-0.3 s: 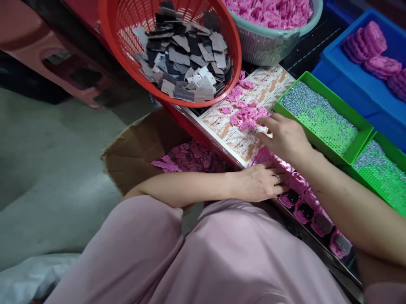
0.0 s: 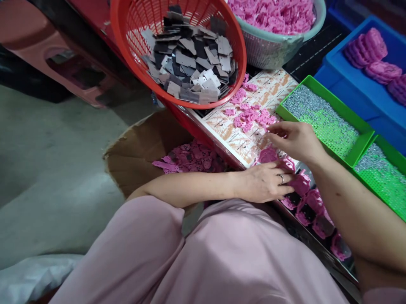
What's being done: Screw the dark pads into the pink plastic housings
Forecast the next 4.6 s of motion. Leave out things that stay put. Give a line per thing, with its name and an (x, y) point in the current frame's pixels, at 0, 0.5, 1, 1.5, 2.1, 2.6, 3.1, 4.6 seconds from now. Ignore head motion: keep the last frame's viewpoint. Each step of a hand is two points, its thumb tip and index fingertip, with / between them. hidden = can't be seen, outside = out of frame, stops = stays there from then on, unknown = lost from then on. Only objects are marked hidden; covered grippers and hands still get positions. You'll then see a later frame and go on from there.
small pink plastic piece: (267, 131) (302, 159) (304, 163) (287, 163) hidden hidden hidden hidden
small pink plastic piece: hidden hidden hidden hidden hidden (286, 121) (297, 161) (272, 151)
left hand: (286, 197)/(293, 189) (303, 159)/(303, 155) (303, 168)/(311, 139) (277, 189)/(282, 182) (272, 138)/(275, 139) (286, 121)/(277, 128) (298, 172)/(294, 172) (266, 167)/(267, 155)
right hand: (267, 135)/(266, 133) (301, 166)/(300, 161) (308, 172)/(305, 162) (292, 169)/(289, 163) (287, 168)/(291, 165) (305, 164)/(305, 157) (302, 164)/(306, 158) (281, 156)/(280, 152)

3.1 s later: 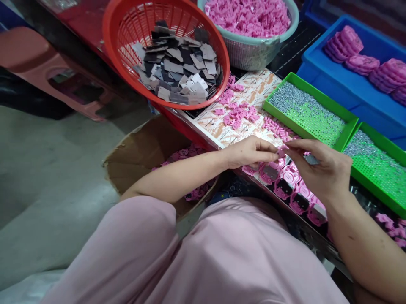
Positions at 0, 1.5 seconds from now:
small pink plastic piece: (282, 150) (261, 144)
left hand: (283, 160)/(281, 161) (255, 160)/(256, 149)
right hand: (287, 152)/(289, 146) (270, 148)/(269, 145)

